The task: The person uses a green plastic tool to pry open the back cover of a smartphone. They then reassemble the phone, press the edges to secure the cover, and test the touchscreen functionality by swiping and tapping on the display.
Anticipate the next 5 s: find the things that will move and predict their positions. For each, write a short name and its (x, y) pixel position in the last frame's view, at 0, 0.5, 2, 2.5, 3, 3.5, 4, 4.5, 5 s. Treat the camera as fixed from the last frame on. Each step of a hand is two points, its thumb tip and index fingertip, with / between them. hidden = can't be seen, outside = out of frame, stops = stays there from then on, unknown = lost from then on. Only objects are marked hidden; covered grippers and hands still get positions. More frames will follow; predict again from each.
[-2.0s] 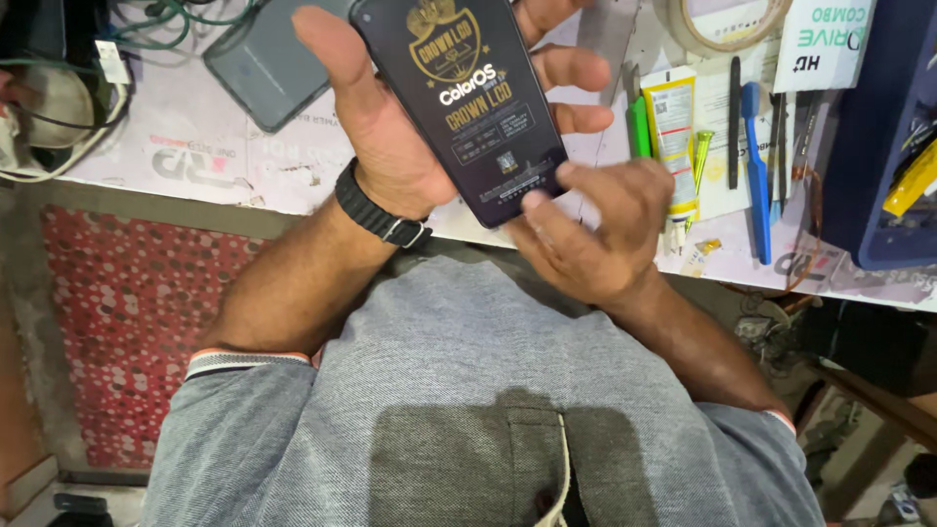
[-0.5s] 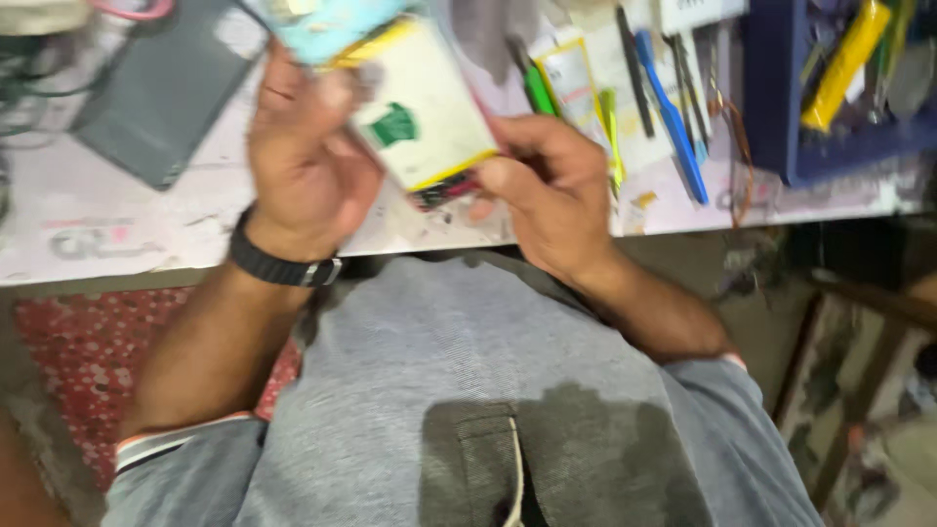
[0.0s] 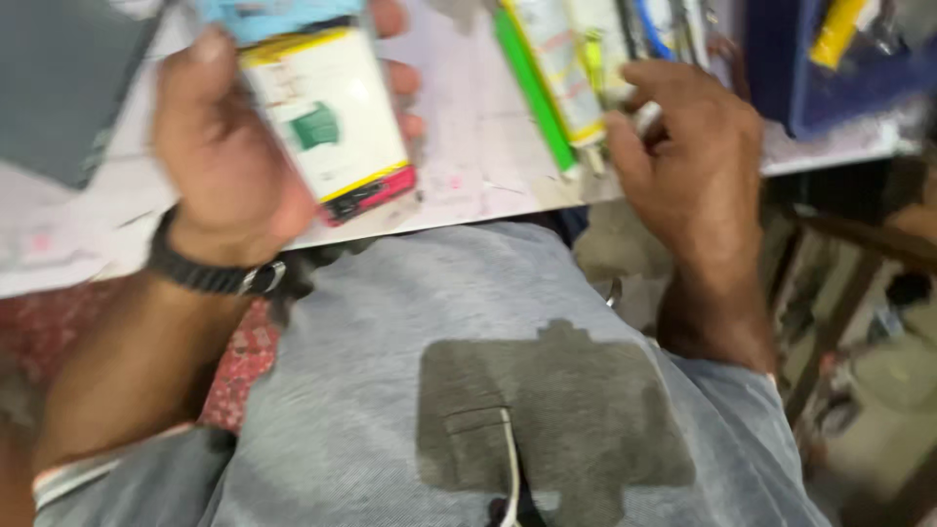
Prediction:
smartphone with exposed battery: (315, 73) (318, 87) (403, 52) (415, 50) (409, 52) (398, 79) (368, 82) (343, 91) (348, 94)
lime green precision screwdriver: (594, 70) (594, 70) (582, 122) (604, 148) (635, 79) (581, 74) stops
left hand: (206, 39)/(347, 25) (198, 33)/(351, 15) (413, 168)/outside (420, 158)/outside (425, 138)/outside (434, 106)/outside (299, 35)/(332, 10) (324, 55)/(311, 6) (334, 67)/(301, 21)
right hand: (612, 119)/(630, 77) (606, 128)/(620, 67) (525, 142)/(571, 93) (542, 132)/(590, 98) (612, 123)/(633, 76) (430, 253)/(454, 115) (434, 227)/(421, 107) (375, 122)/(348, 69) (387, 127)/(375, 82)

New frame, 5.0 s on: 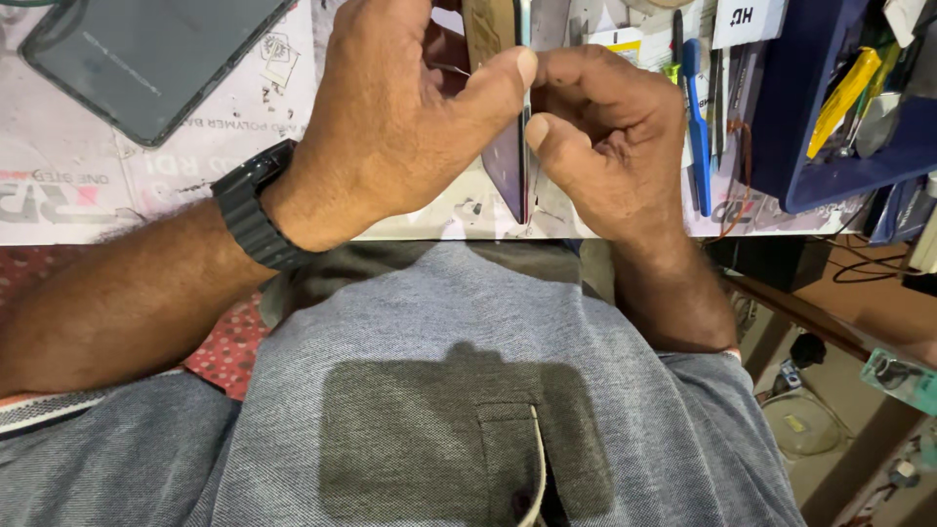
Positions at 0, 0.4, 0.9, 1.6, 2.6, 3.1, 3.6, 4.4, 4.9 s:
smartphone with exposed battery: (509, 88) (514, 90) (512, 95) (506, 90) (486, 47) (479, 45) (474, 46) (526, 39) (559, 44)
left hand: (515, 61)/(500, 13) (522, 65)/(500, 13) (515, 73)/(500, 5) (500, 57)/(487, 16) (458, 7)/outside outside outside outside/(435, 24) outside/(480, 19)
right hand: (535, 125)/(525, 82) (533, 128)/(526, 83) (538, 120)/(532, 89) (520, 165)/(513, 75) (508, 199)/(518, 91) (500, 199)/(508, 89) (498, 201)/(507, 96) (641, 98)/(519, 90) (652, 82)/(536, 80)

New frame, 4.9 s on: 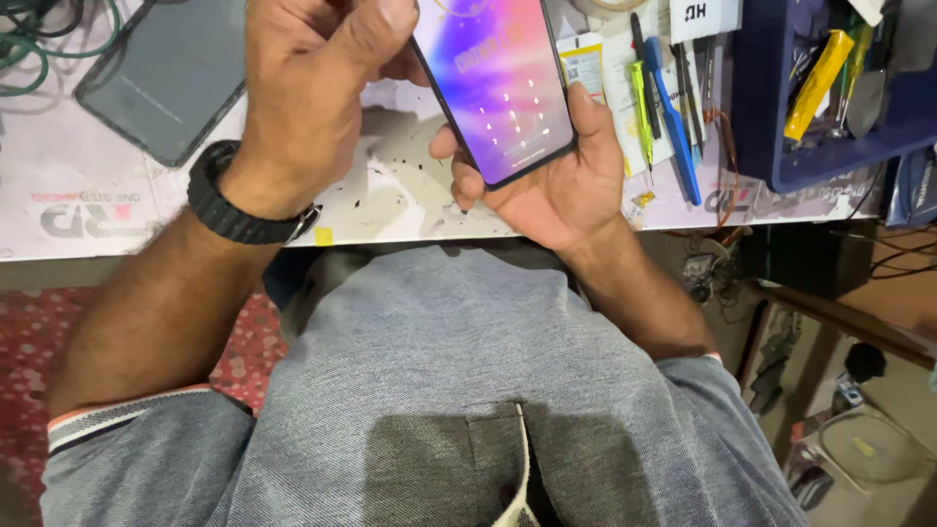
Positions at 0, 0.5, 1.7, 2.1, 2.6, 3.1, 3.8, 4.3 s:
smartphone with exposed battery: (489, 59) (440, 74) (432, 28) (423, 43) (417, 95) (423, 98) stops
left hand: (395, 9)/(412, 44) outside/(470, 29) (408, 74)/outside (393, 28)/outside (404, 75)/(423, 14) (422, 82)/(426, 23) (427, 88)/(433, 46) (425, 88)/(432, 50)
right hand: (589, 85)/(481, 93) (535, 77)/(443, 78) (474, 139)/(471, 76) (460, 151)/(449, 94) (469, 141)/(456, 111) (478, 107)/(471, 104) (490, 105)/(477, 109) (490, 103)/(476, 108)

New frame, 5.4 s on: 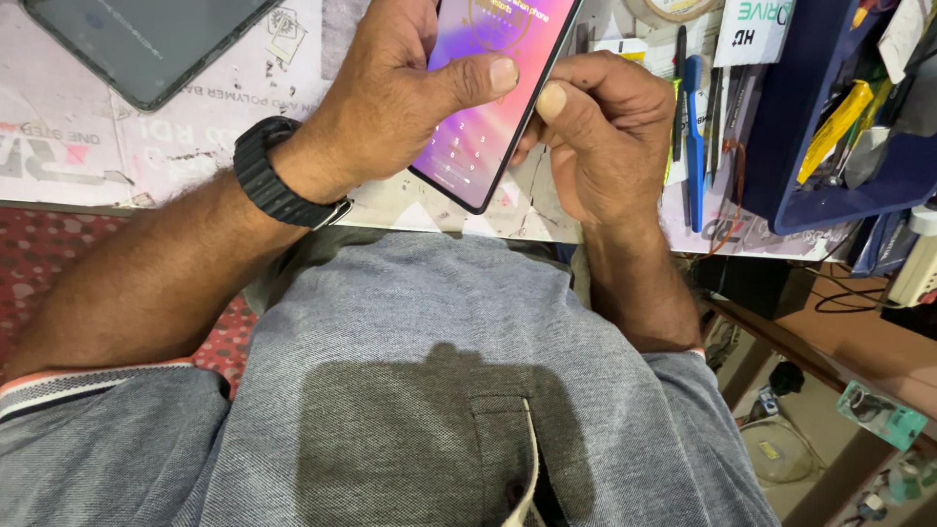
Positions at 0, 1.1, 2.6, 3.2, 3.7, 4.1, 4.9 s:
smartphone with exposed battery: (490, 81) (487, 82) (512, 65) (507, 75) (505, 73) (509, 68) (505, 65)
left hand: (510, 68)/(514, 33) (506, 65)/(516, 57) (472, 67)/(495, 56) (482, 60)/(489, 72) (477, 60)/(485, 72) (471, 65)/(476, 66) (469, 63)/(478, 64)
right hand: (557, 93)/(536, 84) (556, 97)/(536, 88) (531, 242)/(572, 83) (513, 275)/(528, 153) (501, 266)/(516, 138) (511, 263)/(532, 127) (509, 261)/(528, 131)

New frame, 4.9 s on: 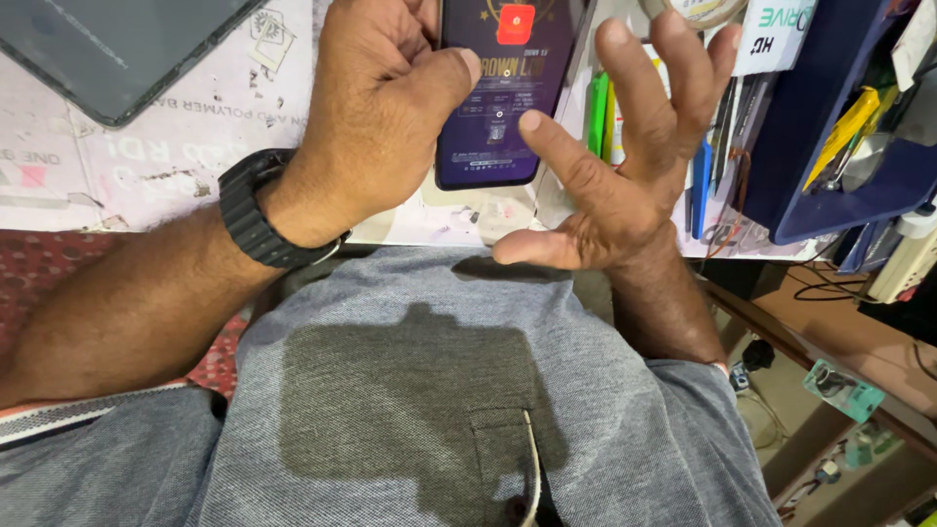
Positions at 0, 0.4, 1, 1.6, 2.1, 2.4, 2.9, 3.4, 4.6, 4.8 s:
smartphone with exposed battery: (508, 62) (505, 60) (505, 61) (502, 59) (508, 55) (509, 64) (497, 47) (471, 72) (474, 110) (472, 107)
left hand: (468, 59)/(480, 60) (469, 55)/(484, 62) (472, 50)/(479, 56) (462, 61)/outside outside/(478, 15) outside/(476, 44) outside (487, 16)/outside (496, 52)/(494, 45) (487, 57)/(491, 50)
right hand: (507, 267)/(529, 130) (490, 257)/(507, 128) (498, 261)/(518, 126) (491, 240)/(535, 76) (486, 251)/(505, 115) (506, 259)/(544, 111) (540, 171)/(559, 74) (514, 189)/(508, 145) (556, 112)/(536, 112) (552, 110)/(532, 114)

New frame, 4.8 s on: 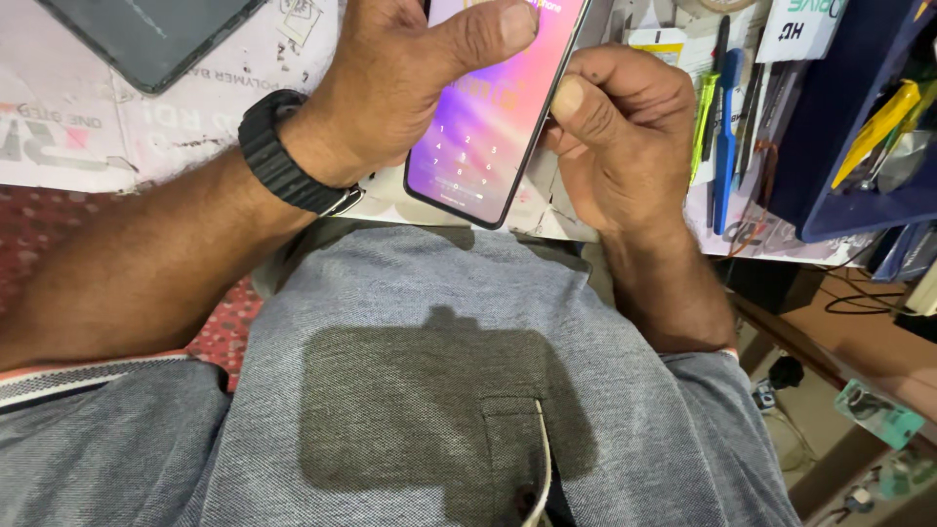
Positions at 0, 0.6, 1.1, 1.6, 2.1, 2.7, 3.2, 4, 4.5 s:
smartphone with exposed battery: (493, 85) (491, 82) (491, 79) (495, 75) (491, 70) (495, 64) stops
left hand: (512, 29)/(516, 25) (516, 24)/(512, 20) (515, 24)/(516, 11) outside/(498, 9) outside outside outside outside/(493, 13) outside
right hand: (575, 91)/(554, 95) (574, 93)/(553, 78) (574, 93)/(551, 89) (577, 93)/(554, 86) (572, 87)/(554, 76) (628, 75)/(569, 60) (514, 32)/outside (590, 43)/(544, 7) (611, 66)/(540, 19)

